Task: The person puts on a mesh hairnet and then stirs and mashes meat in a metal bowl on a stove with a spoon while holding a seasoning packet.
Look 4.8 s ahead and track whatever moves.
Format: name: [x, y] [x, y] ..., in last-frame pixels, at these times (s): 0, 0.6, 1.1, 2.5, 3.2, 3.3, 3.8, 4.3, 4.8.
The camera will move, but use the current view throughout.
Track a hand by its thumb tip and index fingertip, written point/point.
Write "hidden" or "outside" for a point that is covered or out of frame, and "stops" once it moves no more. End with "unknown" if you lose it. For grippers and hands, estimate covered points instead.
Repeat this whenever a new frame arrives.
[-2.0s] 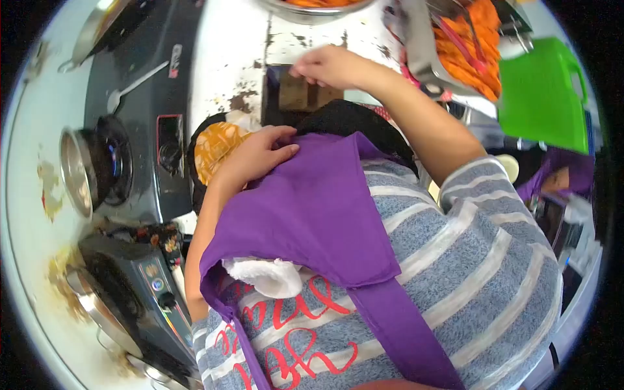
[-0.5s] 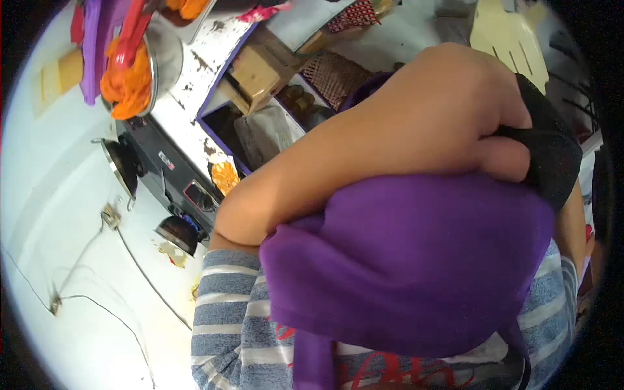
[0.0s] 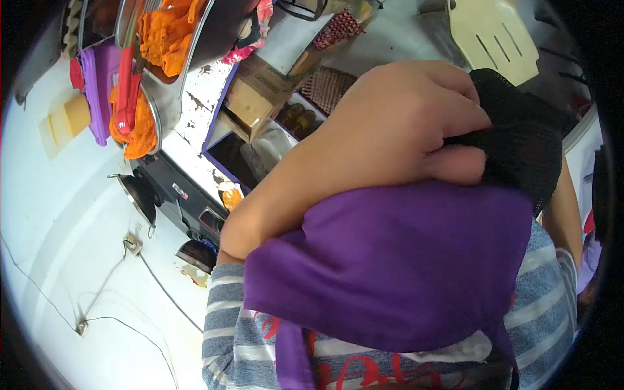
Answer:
left hand: [471, 167]/[472, 132] [440, 177]/[466, 154] [440, 208]/[464, 184] unknown
right hand: [504, 113]/[490, 106] [511, 123]/[497, 112] [511, 137]/[498, 123] [504, 133]/[492, 116] [510, 125]/[493, 110] [514, 125]/[496, 114] [506, 119]/[494, 120] [494, 107]/[481, 109] [445, 40]/[437, 52]

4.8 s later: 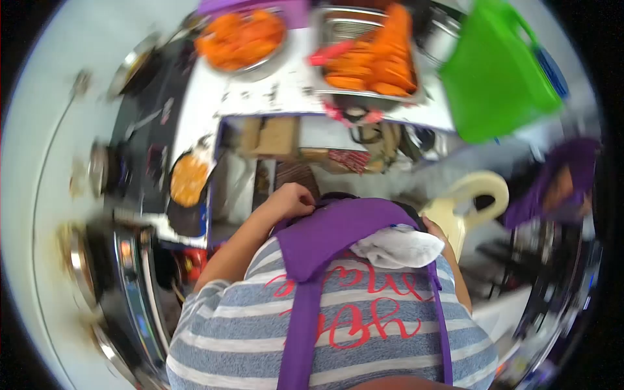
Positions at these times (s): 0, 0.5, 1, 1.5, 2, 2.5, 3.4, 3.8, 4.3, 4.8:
orange patterned pot holder: [189, 180] [185, 178] [177, 204] [141, 228] [121, 224] [109, 209] [106, 201] stops
long metal spoon: [144, 121] [144, 121] [145, 123] [151, 121] [149, 122] [148, 120] [108, 146] [109, 174] [106, 170] [102, 152]
left hand: [311, 208]/[310, 203] [200, 193]/[196, 189] [166, 184]/[166, 187] [113, 227]/[112, 221] [98, 219]/[105, 217] [90, 209]/[97, 204] [89, 197]/[95, 197] stops
right hand: [422, 216]/[411, 219] [239, 156]/[240, 150] [150, 123]/[147, 121] [156, 117]/[145, 117] [151, 118]/[140, 118] [144, 114]/[137, 115] [90, 133]/[91, 134] [89, 157]/[88, 165] [83, 158]/[84, 162] [85, 147]/[85, 144]

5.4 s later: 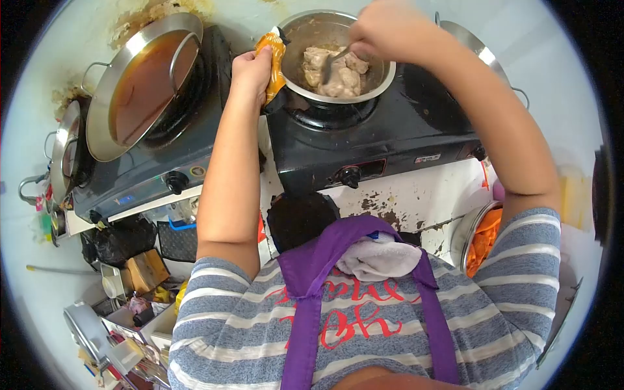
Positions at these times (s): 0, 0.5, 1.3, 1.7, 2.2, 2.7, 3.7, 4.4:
orange patterned pot holder: [274, 64] [275, 65] [276, 66] [276, 66] [276, 65] [277, 70] [281, 71] [286, 76]
long metal spoon: [334, 59] [342, 38] [339, 49] [366, 41] [313, 59] [338, 63] [353, 66] hidden
left hand: [270, 44]/[273, 53] [271, 43]/[273, 50] [271, 46]/[272, 51] [272, 47]/[272, 52] [272, 46]/[272, 51] [271, 51]/[270, 56] [274, 53]/[265, 56] [283, 44]/[280, 48]
right hand: [369, 43]/[376, 36] [374, 27]/[380, 24] [366, 37]/[367, 36] [372, 24]/[377, 24] [345, 48]/[346, 44] [374, 51]/[363, 48] [395, 73]/[379, 66] [225, 67]/[214, 61]

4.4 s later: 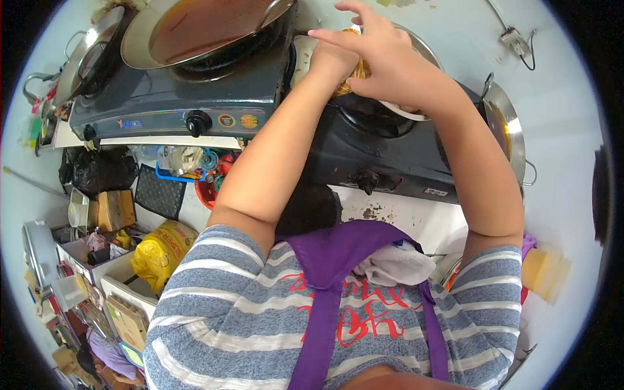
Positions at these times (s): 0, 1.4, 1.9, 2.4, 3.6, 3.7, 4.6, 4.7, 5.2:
orange patterned pot holder: [355, 68] hidden hidden [344, 82] [347, 63] stops
long metal spoon: hidden [440, 118] [440, 118] [440, 118] [415, 65] [414, 58] [402, 79] [401, 81] [393, 94]
steel bowl of meat pieces: [409, 66] hidden hidden [406, 93] [400, 71] stops

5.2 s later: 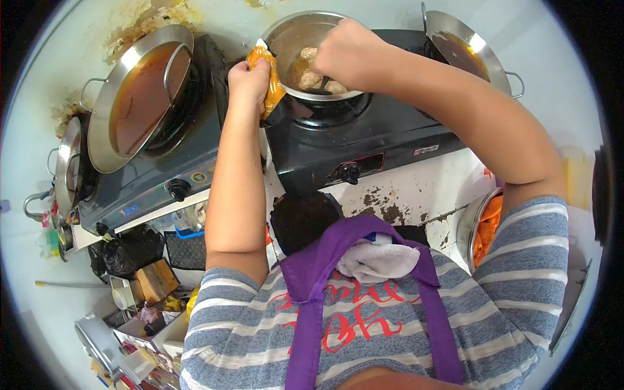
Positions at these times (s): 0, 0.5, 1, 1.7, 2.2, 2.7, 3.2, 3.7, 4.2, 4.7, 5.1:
long metal spoon: [323, 82] [346, 43] [354, 60] [332, 62] [325, 32] [315, 61] [322, 38] [338, 58] [362, 46] [328, 68] [339, 60]
right hand: [340, 67]/[340, 66] [374, 32]/[376, 28] [361, 51]/[365, 46] [352, 51]/[352, 46] [346, 24]/[356, 19] [342, 56]/[342, 53] [350, 34]/[351, 31] [361, 49]/[364, 47] [376, 33]/[381, 31] [358, 74]/[358, 74] [359, 54]/[360, 50]

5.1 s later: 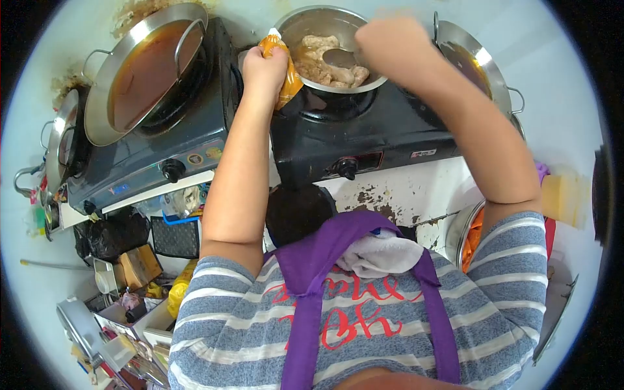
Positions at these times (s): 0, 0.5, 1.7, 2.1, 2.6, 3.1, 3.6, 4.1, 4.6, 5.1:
long metal spoon: [351, 56] [366, 56] [361, 57] [353, 68] [363, 48] [344, 29] [352, 33] [352, 42] [358, 43] [371, 47]
right hand: [375, 51]/[376, 47] [394, 46]/[393, 47] [388, 50]/[389, 49] [390, 66]/[389, 66] [383, 36]/[382, 39] [369, 37]/[368, 39] [376, 31]/[375, 33] [377, 44]/[377, 45] [386, 48]/[386, 49] [396, 45]/[394, 45]

